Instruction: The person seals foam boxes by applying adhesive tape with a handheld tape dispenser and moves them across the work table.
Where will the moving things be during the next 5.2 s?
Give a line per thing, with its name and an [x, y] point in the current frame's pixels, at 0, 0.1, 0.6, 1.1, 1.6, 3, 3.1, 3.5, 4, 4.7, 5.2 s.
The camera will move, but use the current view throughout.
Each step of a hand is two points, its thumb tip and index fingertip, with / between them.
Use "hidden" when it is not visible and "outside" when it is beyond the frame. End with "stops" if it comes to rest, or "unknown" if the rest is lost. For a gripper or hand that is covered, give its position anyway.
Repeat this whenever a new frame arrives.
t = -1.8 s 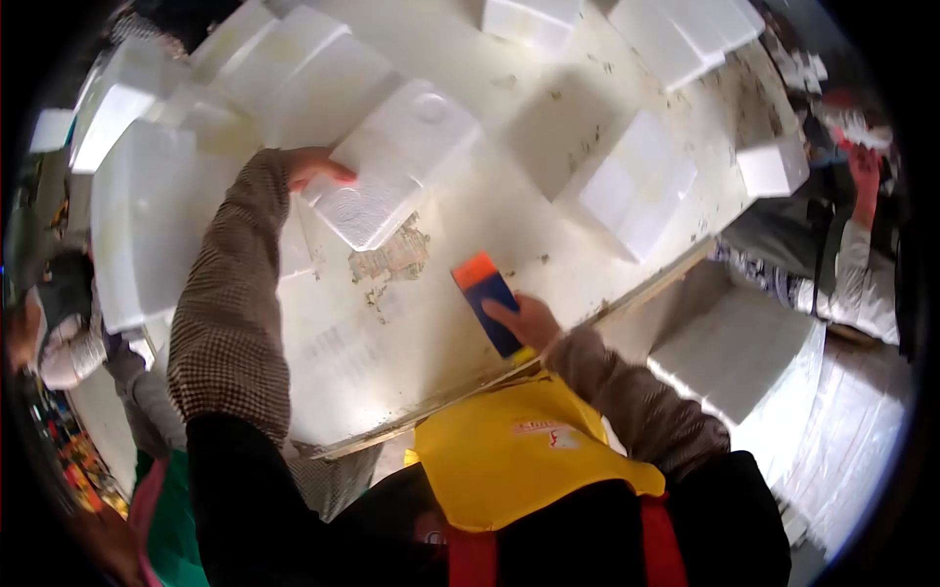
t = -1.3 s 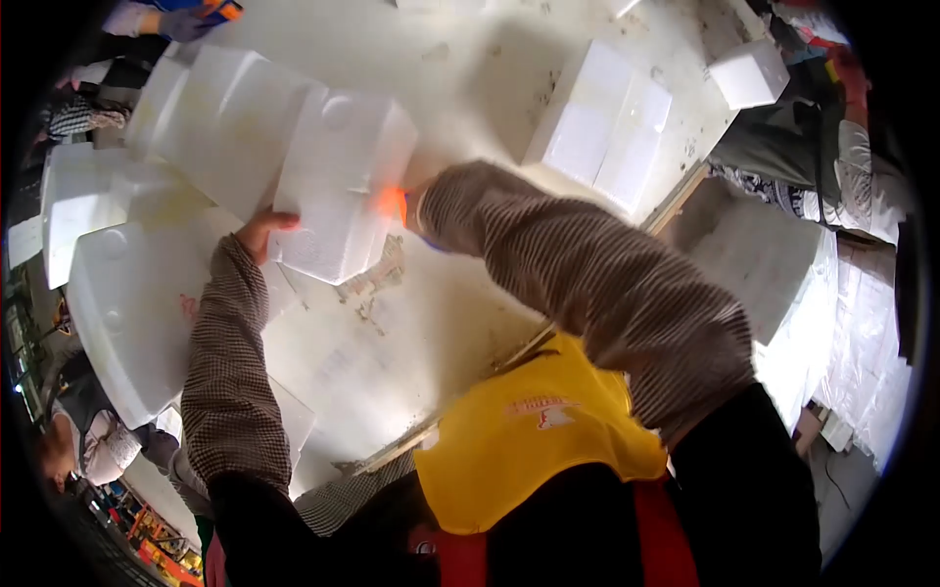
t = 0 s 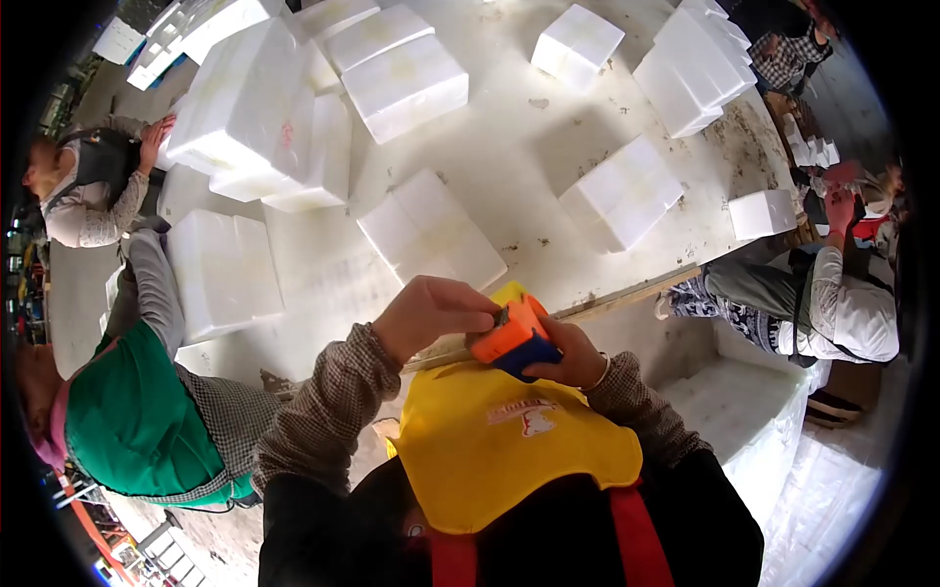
blue and orange tape dispenser: [514, 335] [505, 334] [479, 313] [476, 307] [459, 285] [442, 218] [434, 182] [451, 193] [516, 271] [409, 108] [529, 283]
white foam box: [430, 235] [430, 235] [430, 235] [435, 241] [412, 223] [436, 215] [449, 219] [453, 209] [454, 200] [406, 149] [430, 153]
left hand: [481, 317]/[490, 308] [471, 308]/[480, 307] [383, 179]/[384, 180] [405, 162]/[389, 190] [411, 140]/[398, 167] [400, 219]/[409, 215] [398, 222]/[394, 219] [386, 179]/[377, 173] [383, 174]/[389, 173] [373, 144]/[365, 132] [372, 139]/[368, 124]
right hand: [523, 375]/[523, 309] [517, 376]/[516, 314] [480, 321]/[488, 313] [478, 308]/[485, 315] [471, 302]/[465, 279] [442, 215]/[454, 227] [422, 172]/[439, 195] [437, 175]/[447, 200] [522, 274]/[517, 261] [383, 74]/[389, 102] [528, 275]/[529, 295]

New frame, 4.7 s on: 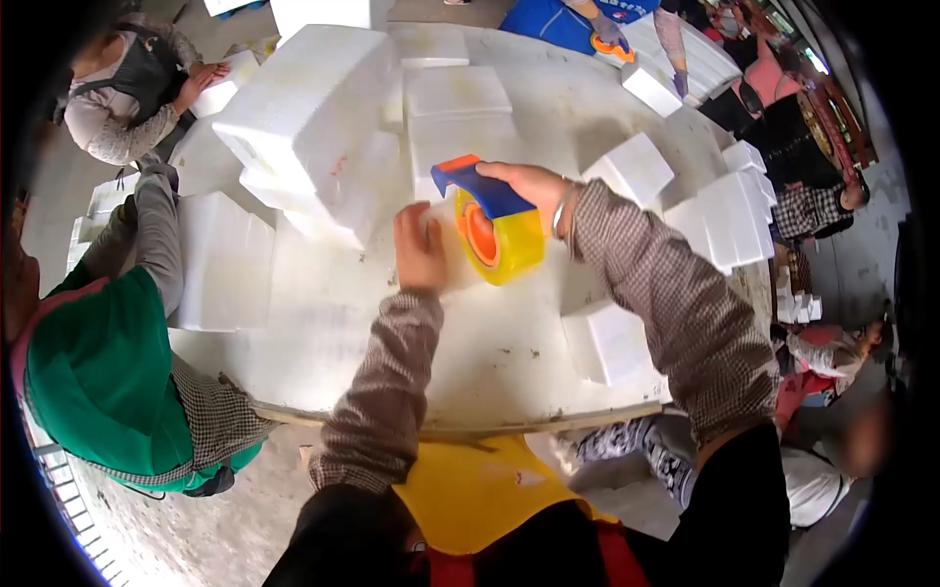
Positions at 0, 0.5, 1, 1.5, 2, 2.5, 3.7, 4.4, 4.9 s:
blue and orange tape dispenser: [488, 217] [520, 396] [481, 312] [483, 291] [669, 398] [609, 281] [689, 360] [639, 389] [601, 397]
white foam box: [458, 242] [471, 244] [459, 226] [406, 272] [473, 265] [543, 260] [550, 263] stops
white foam box: [607, 340] [607, 340] [607, 340] [607, 340] [607, 340] hidden [601, 363] [526, 384] [517, 398]
left hand: [431, 225]/[427, 208] [428, 216]/[429, 197] [412, 177]/[415, 169] [374, 296]/[358, 279] [535, 336]/[531, 299] [606, 279]/[585, 255] [606, 267]/[605, 269] [527, 326]/[527, 320] [503, 291]/[498, 294]
right hand: [478, 170]/[471, 201] [523, 391]/[515, 405] [480, 331]/[496, 324] [457, 278]/[469, 287] [650, 390]/[661, 396] [604, 292]/[604, 289] [672, 370]/[684, 371] [640, 375]/[636, 362] [583, 403]/[604, 398]

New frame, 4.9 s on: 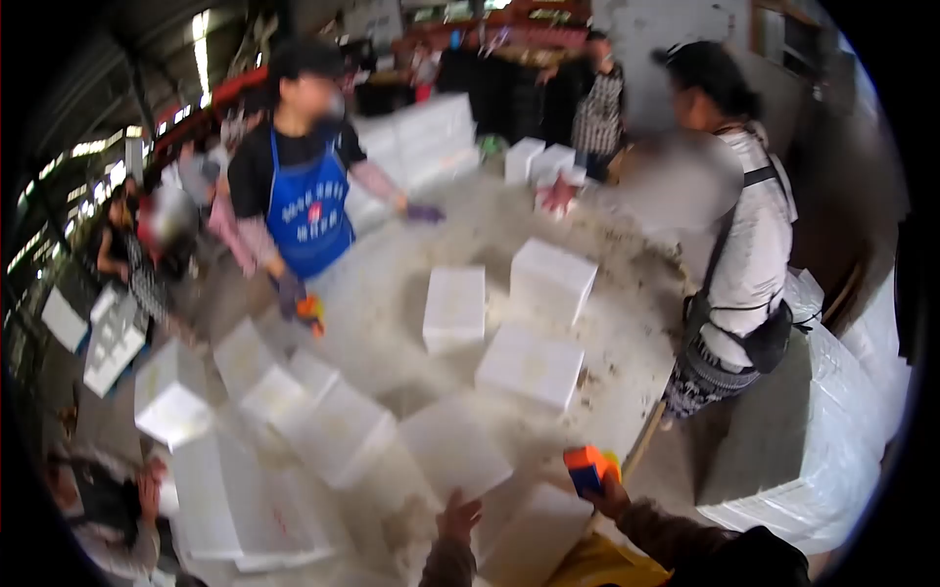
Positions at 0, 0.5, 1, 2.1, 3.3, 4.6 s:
blue and orange tape dispenser: [590, 471] [580, 475] [540, 468] [607, 545] [536, 556] [499, 545]
white foam box: [454, 446] [414, 396] stops
white foam box: [532, 537] [531, 541] [480, 529] [538, 565] [485, 531] [464, 520]
left hand: [446, 490]/[451, 489] [439, 528]/[452, 513] [410, 563]/[419, 548] [562, 585]/[530, 552] [448, 495]/[435, 505] [440, 470]/[438, 479]
right hand: [582, 490]/[594, 469] [574, 493]/[578, 479] [536, 485]/[543, 469] [632, 560]/[606, 529] [545, 560]/[534, 551] [503, 542]/[505, 542]

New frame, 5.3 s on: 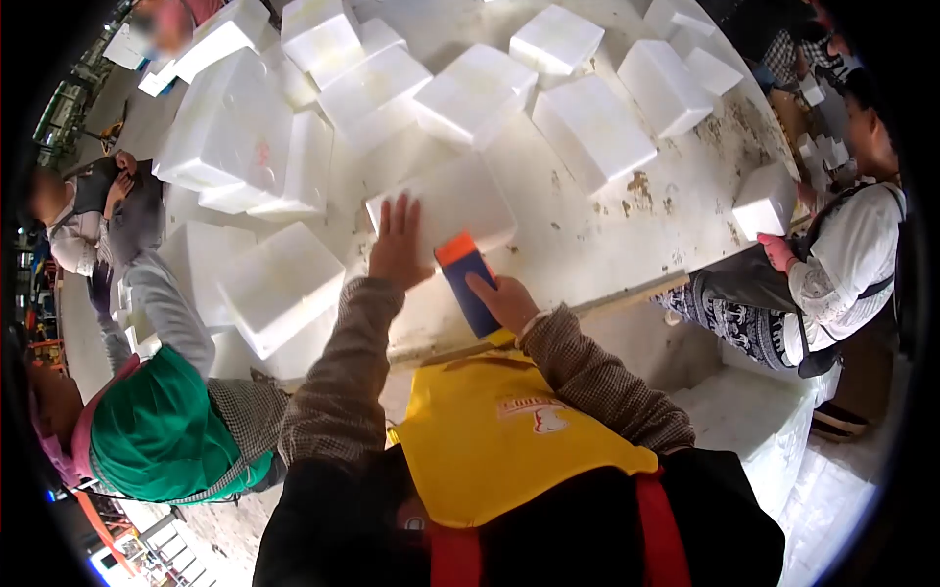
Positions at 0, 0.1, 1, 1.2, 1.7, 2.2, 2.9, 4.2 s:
blue and orange tape dispenser: [472, 285] [481, 316] [501, 258] [513, 252] [553, 249] [543, 286] [527, 245] [496, 347]
white foam box: [444, 208] [444, 211] [444, 224] [449, 220] [451, 199] [439, 210] [446, 233] [446, 233]
left hand: [427, 268]/[416, 204] [424, 263]/[413, 197] [407, 218]/[417, 208] [436, 225]/[405, 169] [453, 257]/[409, 190] [423, 251]/[408, 176] [414, 198]/[396, 181] [452, 274]/[458, 273]
right hand: [470, 279]/[478, 296] [482, 311]/[488, 318] [503, 253]/[505, 263] [515, 245]/[518, 257] [557, 234]/[567, 273] [538, 274]/[542, 288] [519, 238]/[529, 259] [505, 375]/[509, 346]

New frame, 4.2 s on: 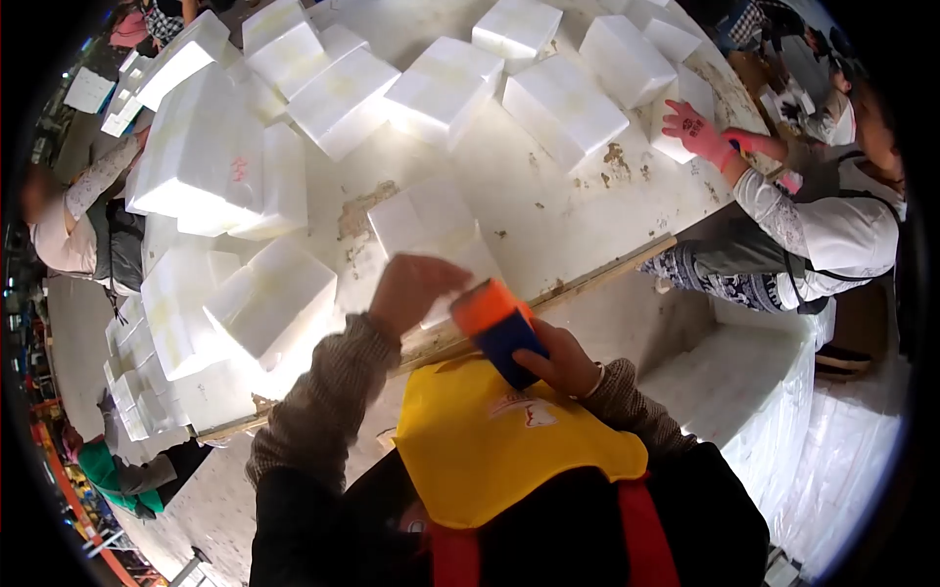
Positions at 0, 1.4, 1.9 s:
blue and orange tape dispenser: [501, 333] [452, 283] [421, 243]
left hand: [447, 267]/[452, 266] [423, 133]/[415, 160] [355, 184]/[365, 187]
right hand: [514, 359]/[512, 330] [466, 303]/[466, 285] [425, 234]/[436, 265]

